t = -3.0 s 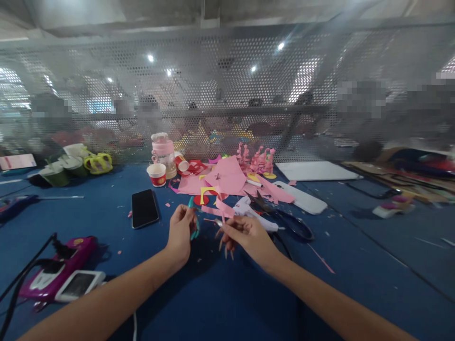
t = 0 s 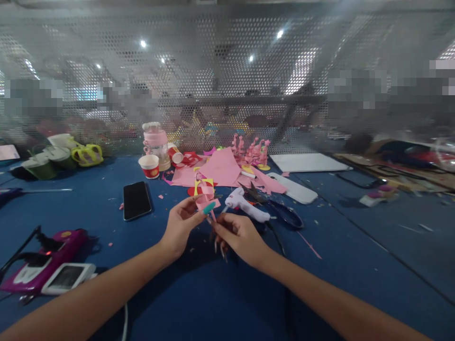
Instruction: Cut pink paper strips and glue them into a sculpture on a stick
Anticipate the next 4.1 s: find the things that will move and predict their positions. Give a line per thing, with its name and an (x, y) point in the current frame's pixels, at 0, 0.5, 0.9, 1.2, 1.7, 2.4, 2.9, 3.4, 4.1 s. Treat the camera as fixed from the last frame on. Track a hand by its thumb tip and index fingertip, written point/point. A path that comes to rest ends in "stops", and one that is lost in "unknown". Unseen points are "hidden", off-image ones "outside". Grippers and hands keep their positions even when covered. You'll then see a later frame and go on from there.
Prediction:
left hand: (208, 210)/(206, 195) (209, 212)/(205, 197) (210, 213)/(201, 191) (209, 212)/(198, 189) (209, 214)/(198, 189) (210, 210)/(200, 193) (211, 210)/(205, 197) (214, 215)/(214, 203) (212, 211)/(211, 221)
right hand: (209, 222)/(214, 231) (209, 223)/(214, 231) (207, 224)/(217, 233) (207, 224)/(218, 233) (209, 223)/(217, 234) (203, 229)/(212, 239) (205, 227)/(211, 241) (204, 230)/(213, 241) (205, 227)/(207, 235)

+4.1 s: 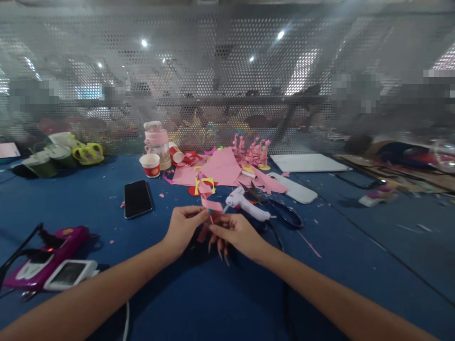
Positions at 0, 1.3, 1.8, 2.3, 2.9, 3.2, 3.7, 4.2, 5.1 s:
pink paper spiral on a stick: (208, 199) (202, 205) (216, 210) (216, 212) (214, 211) (216, 211) (216, 211) (217, 211) (216, 206)
white hot glue gun: (245, 203) (255, 194) (261, 195) stops
left hand: (213, 209)/(212, 218) (206, 204)/(205, 211) (224, 220)/(218, 227) (225, 220)/(224, 224) (223, 223)/(220, 224) (221, 225)/(216, 227) (226, 223)/(223, 226) (225, 226)/(220, 226) (221, 221)/(219, 221)
right hand: (206, 225)/(208, 233) (257, 201)/(259, 197) (234, 211)/(223, 191) (238, 214)/(224, 194) (239, 213)/(221, 196) (239, 213)/(221, 197) (239, 210)/(220, 197) (240, 209)/(222, 199) (217, 216)/(230, 219)

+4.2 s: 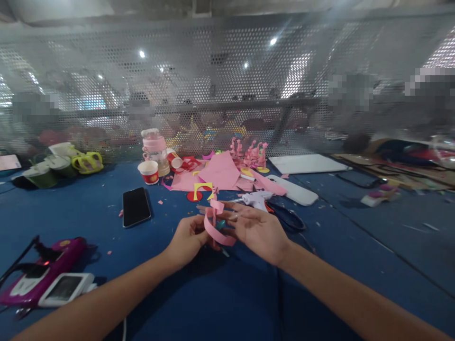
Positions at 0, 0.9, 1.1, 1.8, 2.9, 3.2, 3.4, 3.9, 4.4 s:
pink paper spiral on a stick: (216, 218) (215, 212) (215, 212) (218, 210) (221, 210) (220, 210) (221, 211) (218, 211) (204, 203)
left hand: (225, 233)/(220, 233) (220, 228)/(218, 228) (223, 228)/(219, 230) (224, 236)/(222, 230) (227, 236)/(220, 233) (226, 236)/(218, 233) (225, 236)/(219, 228) (225, 231)/(208, 218) (211, 219)/(207, 213)
right hand: (239, 215)/(220, 205) (216, 223)/(230, 225) (218, 219)/(232, 223) (219, 218)/(229, 212) (216, 222)/(226, 224) (218, 220)/(228, 220) (217, 220)/(229, 208) (219, 217)/(226, 215) (257, 209)/(274, 202)

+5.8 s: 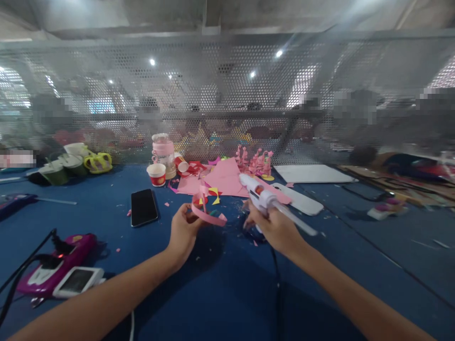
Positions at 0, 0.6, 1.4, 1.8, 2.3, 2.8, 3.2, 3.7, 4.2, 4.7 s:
white hot glue gun: (262, 195) (250, 209) stops
right hand: (250, 203)/(247, 206) (244, 218)/(233, 224) (245, 213)/(242, 229) (244, 216)/(241, 227) (244, 214)/(242, 231) (244, 215)/(243, 228) (247, 213)/(244, 226) (247, 214)/(247, 228) (246, 217)/(242, 226) (249, 214)/(242, 221)

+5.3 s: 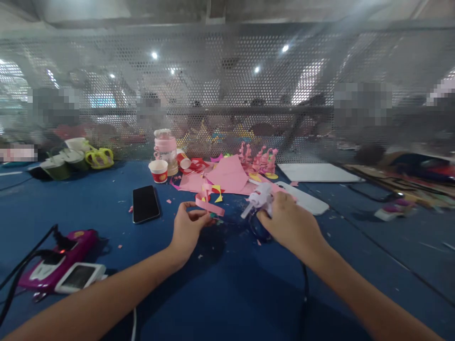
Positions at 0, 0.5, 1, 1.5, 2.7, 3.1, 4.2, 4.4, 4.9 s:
pink paper spiral on a stick: (207, 201) (217, 206) (228, 208) (229, 210) (227, 210) (227, 210) (226, 208) (226, 208) (234, 214)
white hot glue gun: (261, 198) (285, 211) stops
left hand: (212, 212)/(197, 205) (221, 220)/(206, 209) (227, 229)/(213, 214) (229, 231)/(214, 216) (231, 235)/(215, 220) (231, 236)/(216, 219) (233, 232)/(215, 215) (233, 232)/(215, 215) (236, 241)/(220, 220)
right hand: (263, 208)/(268, 203) (240, 215)/(239, 205) (229, 220)/(238, 223) (236, 216)/(243, 225) (236, 217)/(240, 227) (235, 217)/(240, 225) (238, 214)/(243, 225) (236, 215)/(244, 226) (229, 221)/(248, 232)

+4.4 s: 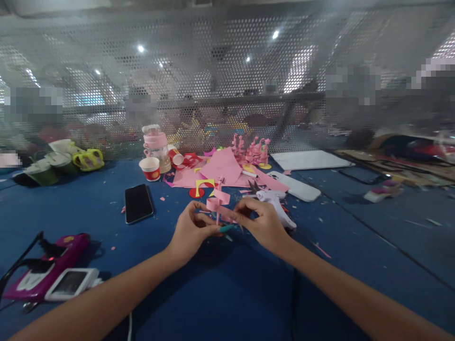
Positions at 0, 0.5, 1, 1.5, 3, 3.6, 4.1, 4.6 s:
pink paper spiral on a stick: (218, 203) (226, 208) (225, 206) (224, 205) (206, 196) (212, 200) (217, 200) (222, 200)
left hand: (225, 227)/(208, 211) (229, 235)/(213, 216) (229, 233)/(213, 215) (228, 233)/(213, 215) (217, 213)/(197, 206) (221, 221)/(207, 214) (219, 222)/(202, 214) (186, 208)/(186, 204)
right hand: (228, 210)/(237, 219) (221, 215)/(241, 225) (223, 214)/(241, 227) (222, 213)/(241, 226) (239, 198)/(233, 191) (220, 215)/(216, 205) (219, 215)/(221, 206) (228, 210)/(227, 202)

